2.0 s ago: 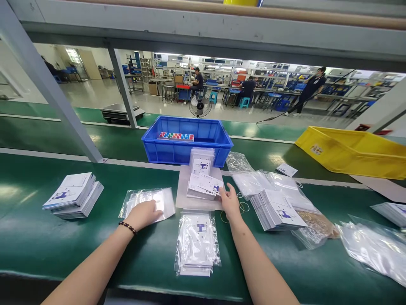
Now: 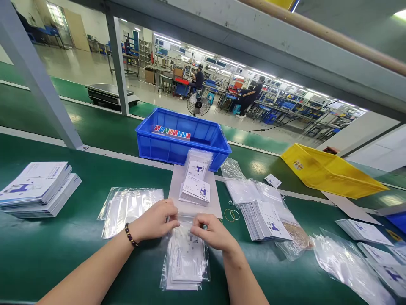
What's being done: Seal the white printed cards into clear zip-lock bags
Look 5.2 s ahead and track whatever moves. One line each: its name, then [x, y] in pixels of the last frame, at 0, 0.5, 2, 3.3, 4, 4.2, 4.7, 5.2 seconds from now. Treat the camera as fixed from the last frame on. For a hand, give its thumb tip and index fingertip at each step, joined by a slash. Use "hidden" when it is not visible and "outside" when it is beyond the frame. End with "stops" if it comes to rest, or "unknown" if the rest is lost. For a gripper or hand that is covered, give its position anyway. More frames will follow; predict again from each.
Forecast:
white printed card: [197, 190] [202, 187] [186, 254] stops
clear zip-lock bag: hidden hidden hidden [179, 237] [180, 244] [181, 242] [173, 246] [179, 246]
left hand: [178, 219]/[175, 224] [183, 227]/[180, 231] [187, 217]/[184, 222] [176, 214]/[180, 209] [186, 214]/[177, 224] [185, 213]/[174, 222] [178, 218]/[176, 222] [180, 224]/[175, 229]
right hand: [191, 223]/[194, 232] [211, 193]/[210, 188] [194, 221]/[194, 219] [183, 217]/[181, 204] [188, 213]/[188, 224] [189, 211]/[187, 213] [187, 222]/[189, 231] [206, 197]/[207, 190]

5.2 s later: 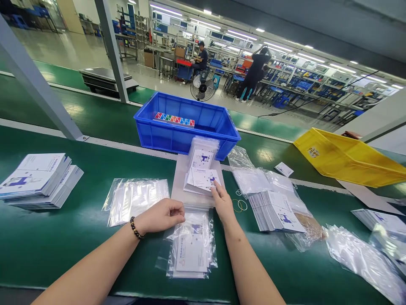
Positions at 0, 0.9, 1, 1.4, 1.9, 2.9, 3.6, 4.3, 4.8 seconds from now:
clear zip-lock bag: [184, 239] [186, 244] [185, 244] [188, 242] [190, 240] [190, 245] [190, 245] [190, 245] hidden
white printed card: [206, 179] [186, 249] [185, 250] [189, 246] stops
clear zip-lock bag: hidden hidden hidden hidden hidden [185, 227] [185, 233] [185, 234] [185, 236]
left hand: [184, 217]/[180, 222] [191, 211]/[190, 217] [192, 213]/[192, 211] [191, 210]/[187, 214] [183, 203]/[181, 210] [175, 206]/[179, 201] [188, 200]/[182, 212] [184, 197]/[178, 209] [181, 210]/[175, 217]
right hand: [212, 187]/[212, 180] [197, 217]/[197, 221] [196, 218]/[195, 221] [198, 211]/[200, 214] [197, 211]/[198, 215] [185, 210]/[184, 198] [187, 211]/[182, 199] [188, 209]/[185, 207] [199, 204]/[199, 207]

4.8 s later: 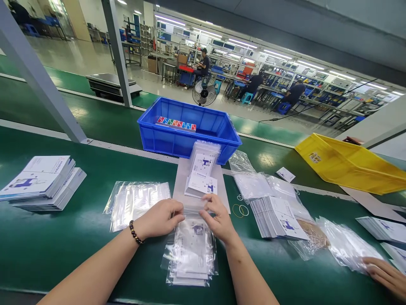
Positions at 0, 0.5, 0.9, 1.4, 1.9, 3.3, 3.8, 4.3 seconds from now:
clear zip-lock bag: [186, 241] [181, 248] [181, 249] [189, 246] [191, 244] [189, 249] [194, 250] [194, 250]
white printed card: [203, 184] [215, 181] [203, 207] [189, 252] [191, 248] [189, 253] [195, 250] [195, 250]
clear zip-lock bag: hidden hidden hidden hidden hidden hidden [150, 200] [181, 232]
left hand: [183, 214]/[176, 221] [187, 220]/[184, 226] [189, 219]/[188, 224] [193, 216]/[191, 214] [191, 210]/[186, 214] [193, 217]/[190, 222] [157, 207]/[150, 211] [184, 215]/[181, 219]
right hand: [200, 208]/[201, 211] [224, 189]/[226, 182] [216, 196]/[216, 192] [198, 220]/[195, 217] [200, 213]/[202, 218] [195, 217]/[196, 222] [205, 205]/[202, 203] [191, 215]/[186, 200]

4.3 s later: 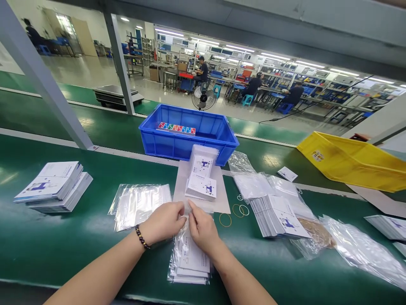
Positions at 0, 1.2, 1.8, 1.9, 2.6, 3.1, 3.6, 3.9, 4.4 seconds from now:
clear zip-lock bag: [181, 230] [184, 229] [188, 237] [188, 239] [187, 241] [187, 243] [190, 241] [192, 237] [191, 233]
white printed card: [202, 186] [202, 186] [202, 184] [203, 184] [207, 196] [187, 247] [189, 244] [192, 239] [191, 236]
left hand: [183, 214]/[181, 218] [184, 202]/[186, 203] [184, 213]/[178, 219] [184, 215]/[180, 220] [188, 218]/[187, 224] [191, 211]/[190, 217] [191, 211]/[188, 215] [188, 205]/[184, 210] [187, 203]/[183, 207]
right hand: [190, 214]/[185, 199] [194, 211]/[188, 215] [208, 194]/[210, 186] [212, 191]/[214, 185] [221, 191]/[222, 188] [196, 219]/[197, 223] [199, 212]/[200, 217] [200, 210]/[201, 213] [201, 209]/[204, 213]

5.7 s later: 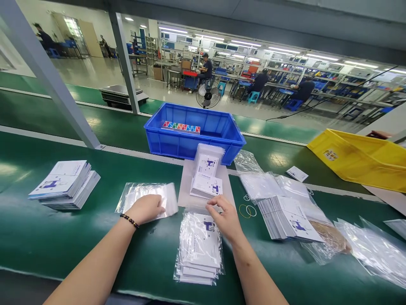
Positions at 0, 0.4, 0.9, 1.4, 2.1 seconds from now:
clear zip-lock bag: [156, 200] [187, 230] [193, 233] [194, 232] [194, 245]
left hand: [162, 207]/[157, 210] [181, 211]/[181, 216] [197, 202]/[192, 212] [195, 205]/[186, 214] [189, 212]/[185, 217]
right hand: [208, 204]/[208, 207] [194, 216]/[191, 199] [197, 210]/[192, 210] [197, 208]/[194, 206] [217, 195]/[216, 193]

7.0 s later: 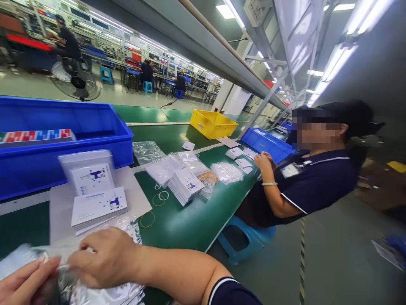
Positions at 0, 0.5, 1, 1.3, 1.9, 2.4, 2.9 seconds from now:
clear zip-lock bag: [67, 269] [96, 282] [88, 294] [91, 293] [88, 299] [90, 298] [99, 275]
white printed card: [99, 205] [99, 205] [110, 195] [97, 215] outside outside [96, 281]
right hand: [68, 273]/[73, 258] [92, 256]/[106, 252] [126, 197]/[126, 187] [122, 199]/[123, 191] [94, 249]/[93, 252] [96, 249]/[99, 253] [106, 229]/[101, 230]

